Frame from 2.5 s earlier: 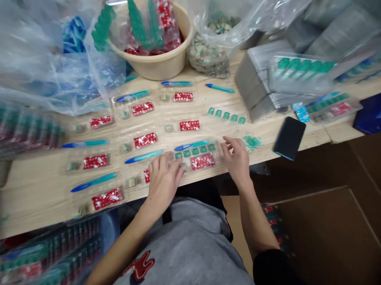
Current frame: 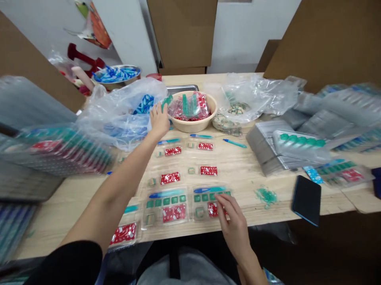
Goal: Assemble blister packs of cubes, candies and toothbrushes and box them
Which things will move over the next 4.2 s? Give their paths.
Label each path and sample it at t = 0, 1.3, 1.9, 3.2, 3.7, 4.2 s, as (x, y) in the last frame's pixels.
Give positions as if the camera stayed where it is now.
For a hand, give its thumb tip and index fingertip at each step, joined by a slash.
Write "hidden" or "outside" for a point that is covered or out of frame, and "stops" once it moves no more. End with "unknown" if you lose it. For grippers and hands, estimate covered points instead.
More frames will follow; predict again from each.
clear blister lid with green cubes: (166, 102) (204, 148) (204, 163) stops
clear blister lid with green cubes: hidden (165, 108) (165, 108) (163, 105) (158, 126) (151, 167)
left hand: (168, 119)/(170, 107) (183, 160)/(178, 153) (185, 169)/(189, 168) (161, 116)/(158, 117) (137, 144)/(128, 147) (133, 158)/(133, 146)
right hand: (220, 205)/(213, 196) (228, 164)/(227, 152) (218, 166)/(218, 160) (220, 174)/(214, 171) (180, 164)/(180, 153) (170, 179)/(167, 161)

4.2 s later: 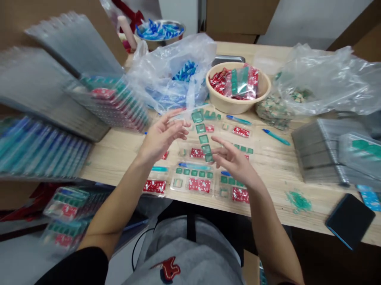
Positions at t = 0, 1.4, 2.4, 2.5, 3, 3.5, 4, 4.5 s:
clear blister lid with green cubes: (202, 138) (194, 144) stops
clear blister lid with green cubes: (210, 116) (210, 116) (182, 135) (168, 122) (150, 139) (189, 110) (158, 142) (160, 145)
left hand: (183, 125)/(182, 112) (192, 121)/(194, 121) (182, 148)/(192, 143) (163, 138)/(164, 128) (122, 135)/(127, 138) (146, 141)/(151, 136) (140, 143)/(140, 136) (157, 136)/(159, 135)
right hand: (212, 155)/(209, 138) (223, 144)/(220, 140) (208, 141)/(197, 136) (197, 142)/(197, 130) (166, 134)/(169, 130) (200, 121)/(208, 119) (169, 138)/(166, 134) (201, 129)/(198, 125)

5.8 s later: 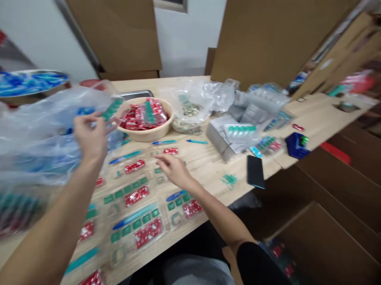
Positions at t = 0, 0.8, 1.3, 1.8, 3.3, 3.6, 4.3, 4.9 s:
clear blister lid with green cubes: (112, 109) (138, 173) (43, 262) (56, 279) hidden (86, 263) stops
clear blister lid with green cubes: hidden (144, 110) (144, 110) (144, 110) hidden (137, 101) (134, 136) (153, 157)
blister tray with toothbrush and red candy: (83, 272) (83, 272) (83, 272) (66, 283) hidden (86, 272) stops
left hand: (108, 116)/(110, 117) (110, 217)/(108, 210) outside outside unknown
right hand: (157, 162)/(152, 159) (141, 186)/(141, 172) (70, 247)/(64, 241) (75, 250)/(67, 256) unknown

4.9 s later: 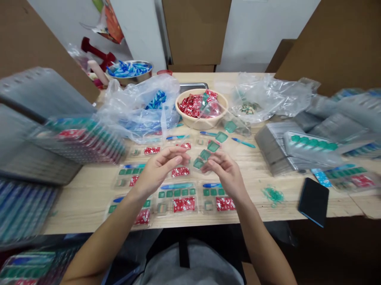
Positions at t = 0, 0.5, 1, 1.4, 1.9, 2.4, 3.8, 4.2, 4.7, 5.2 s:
clear blister lid with green cubes: (213, 145) (209, 162) (212, 136) stops
clear blister lid with green cubes: (313, 145) (313, 145) (313, 145) (313, 145) (313, 145) (316, 149) (316, 127) (209, 157) (178, 137) (182, 139)
left hand: (184, 155)/(187, 149) (195, 156)/(193, 155) (200, 138)/(199, 134) (200, 142)/(201, 140) (274, 145)/(277, 147) (293, 157)/(290, 161) (281, 138)/(274, 141) (193, 157)/(192, 150) (165, 139)/(167, 136) (188, 114)/(191, 114)
right hand: (207, 161)/(207, 154) (230, 166)/(223, 166) (223, 136)/(223, 131) (222, 142)/(220, 139) (253, 160)/(245, 158) (323, 175)/(322, 169) (301, 151)/(296, 138) (222, 159)/(221, 153) (191, 135)/(189, 128) (188, 142)/(186, 139)

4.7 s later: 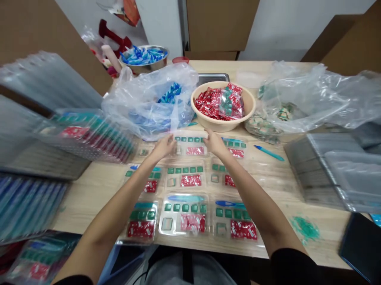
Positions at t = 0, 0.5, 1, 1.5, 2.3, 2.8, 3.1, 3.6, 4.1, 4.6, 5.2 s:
clear blister lid with green cubes: (149, 176) (149, 176) (149, 176) (149, 176) (149, 176) (149, 176) (149, 176) (149, 176) (149, 176) (146, 174) (133, 177)
clear blister lid with green cubes: (226, 102) (226, 102) (223, 100) (214, 105) (185, 141) (159, 142) (160, 141) (163, 145) (154, 147) stops
blister tray with toothbrush and red candy: (148, 181) (148, 181) (148, 181) (148, 181) (148, 181) (148, 181) (148, 181) (148, 181) (148, 181) (145, 179) (133, 182)
left hand: (176, 142)/(178, 138) (205, 115)/(208, 115) (215, 103)/(217, 106) (207, 108)/(208, 108) (157, 119)/(158, 109) (154, 135)/(153, 133) (156, 134)/(155, 130) (157, 139)/(156, 135) (123, 164)/(128, 158) (135, 170)/(133, 174) (119, 178)/(119, 174)
right hand: (205, 140)/(204, 130) (202, 147)/(199, 143) (223, 146)/(217, 142) (213, 128)/(216, 112) (193, 147)/(192, 145) (158, 145)/(159, 147) (168, 152)/(168, 142) (170, 154)/(169, 152) (169, 163)/(168, 158) (180, 196)/(182, 183) (183, 198)/(184, 184)

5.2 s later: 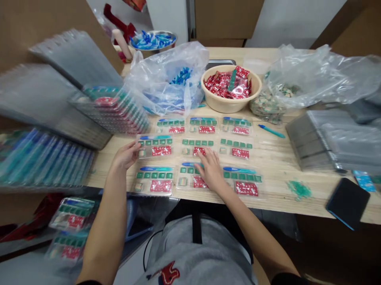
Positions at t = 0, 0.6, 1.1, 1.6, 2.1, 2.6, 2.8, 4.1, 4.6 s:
clear blister lid with green cubes: (242, 178) (242, 178) (242, 178) (242, 178) (242, 178) (242, 178) (242, 178) (240, 180) (243, 141)
clear blister lid with green cubes: (155, 143) (170, 162) (188, 164) (241, 148) (204, 169) (195, 170) (190, 170) (163, 166) (163, 166)
clear blister lid with green cubes: (154, 177) hidden hidden (154, 178) (153, 178) (133, 175) (125, 174) hidden hidden
blister tray with toothbrush and red candy: (155, 147) (170, 167) (188, 170) (240, 153) (204, 174) (195, 174) (189, 174) (162, 171) (162, 171)
blister tray with toothbrush and red candy: (154, 181) hidden hidden (154, 182) (152, 182) (134, 180) (126, 179) hidden hidden
blister tray with toothbrush and red candy: (242, 183) (242, 183) (242, 183) (242, 183) (242, 183) (242, 183) (242, 183) (241, 185) (244, 145)
left hand: (142, 146)/(142, 142) (145, 166)/(143, 153) (156, 167)/(157, 153) (151, 182)/(137, 177) (141, 181)/(136, 181) unknown
right hand: (196, 164)/(196, 154) (188, 164)/(187, 156) (206, 170)/(208, 154) (255, 159)/(259, 154) (218, 172)/(223, 163) (210, 174)/(211, 173) (203, 176)/(205, 171) (258, 186)/(255, 188) (255, 143)/(254, 149)

